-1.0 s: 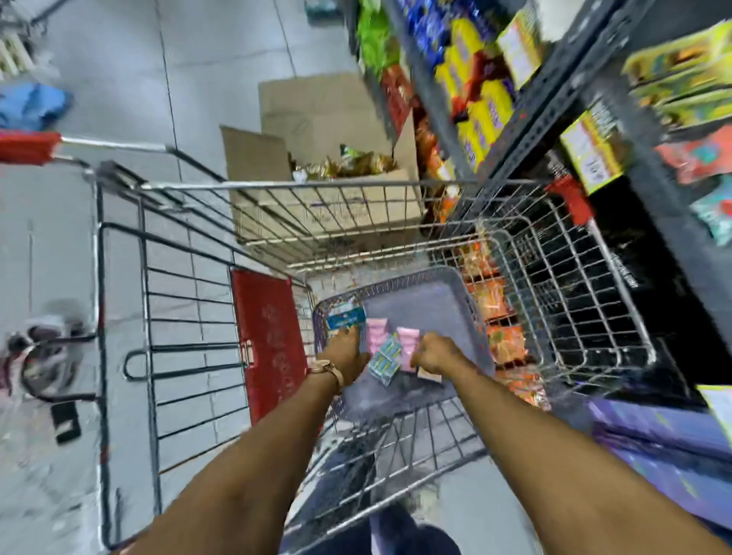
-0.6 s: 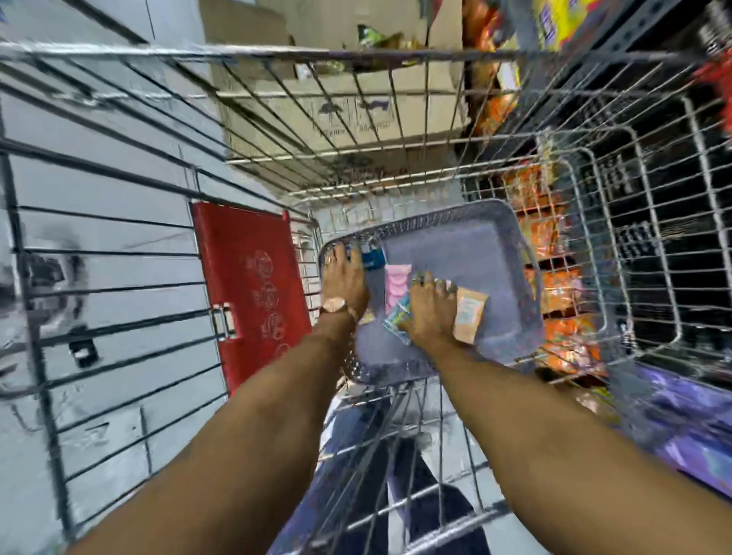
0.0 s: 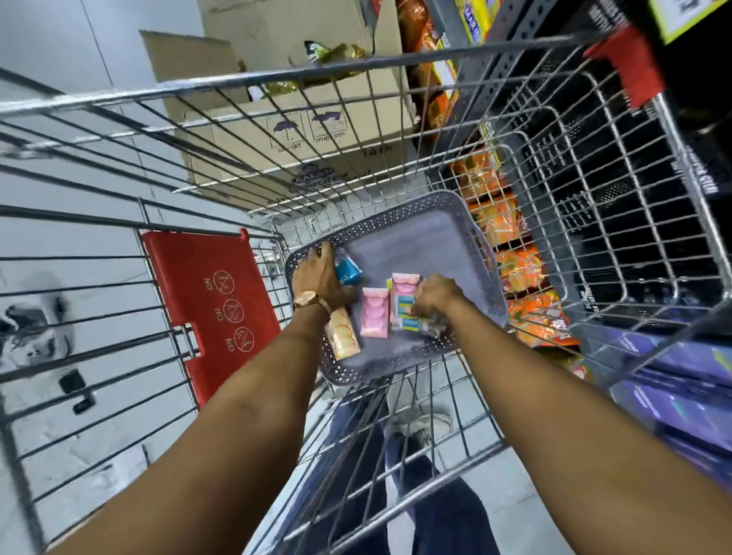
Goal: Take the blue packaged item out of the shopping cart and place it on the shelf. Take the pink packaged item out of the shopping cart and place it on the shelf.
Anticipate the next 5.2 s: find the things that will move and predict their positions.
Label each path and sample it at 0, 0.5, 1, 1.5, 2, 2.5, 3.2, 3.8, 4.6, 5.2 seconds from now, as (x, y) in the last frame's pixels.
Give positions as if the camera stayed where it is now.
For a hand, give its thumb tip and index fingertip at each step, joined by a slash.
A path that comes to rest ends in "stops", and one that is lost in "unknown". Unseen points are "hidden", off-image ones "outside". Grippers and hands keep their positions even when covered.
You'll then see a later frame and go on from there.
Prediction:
blue striped packet: (347, 269) (494, 251) hidden hidden outside hidden hidden hidden hidden hidden
blue striped packet: (411, 316) (588, 327) hidden hidden hidden hidden hidden hidden hidden hidden
pink packet: (375, 312) (375, 312) (375, 312) (375, 312) (375, 312) (375, 312) (375, 312) (378, 313) (449, 274) hidden
pink packet: (405, 288) (405, 288) (405, 288) (405, 288) (405, 288) (405, 288) (405, 288) (401, 300) (507, 271) hidden
left hand: (358, 291)/(328, 251) (491, 258)/(514, 206) unknown
right hand: (410, 311)/(422, 295) (600, 334)/(609, 337) unknown

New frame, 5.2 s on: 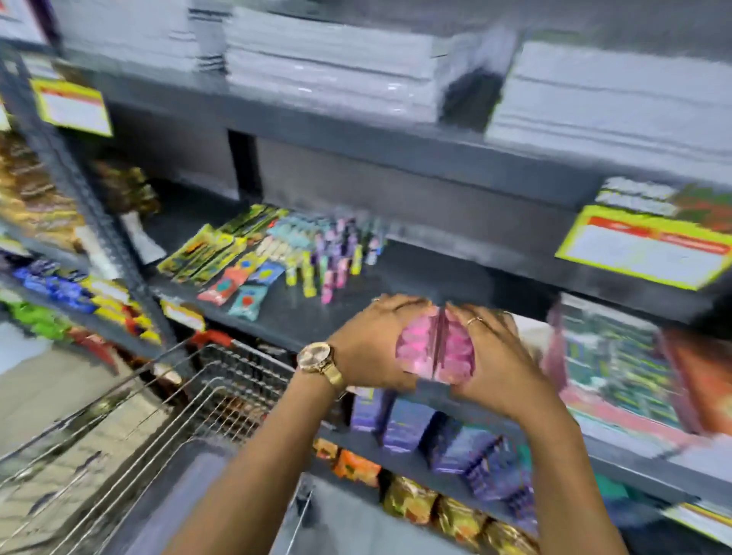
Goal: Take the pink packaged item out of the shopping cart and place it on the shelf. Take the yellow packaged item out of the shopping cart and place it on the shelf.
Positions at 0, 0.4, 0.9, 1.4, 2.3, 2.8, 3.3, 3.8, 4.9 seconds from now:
pink packet: (417, 346) (523, 350) (512, 353) hidden hidden hidden (454, 352) hidden hidden
pink packet: (455, 350) (529, 356) (517, 358) hidden hidden hidden (526, 366) stops
pale yellow packet: hidden hidden hidden hidden outside (129, 484) (249, 396) (476, 358) (508, 345)
pale yellow packet: (218, 530) (218, 530) (218, 530) (218, 530) (212, 551) (173, 449) (297, 386) (532, 345) (558, 337)
left hand: (421, 383)/(432, 306) (502, 380)/(513, 330) (474, 366)/(487, 329) (181, 468)/(169, 439) outside (163, 506)/(132, 456) (278, 434)/(270, 349) (476, 400)/(473, 347) (493, 363)/(513, 330)
right hand: (446, 391)/(448, 306) (531, 389)/(524, 330) (520, 372)/(515, 331) (214, 450)/(208, 430) outside/(209, 515) (193, 483)/(177, 427) (308, 435)/(315, 349) (497, 372)/(556, 315) (532, 342)/(557, 333)

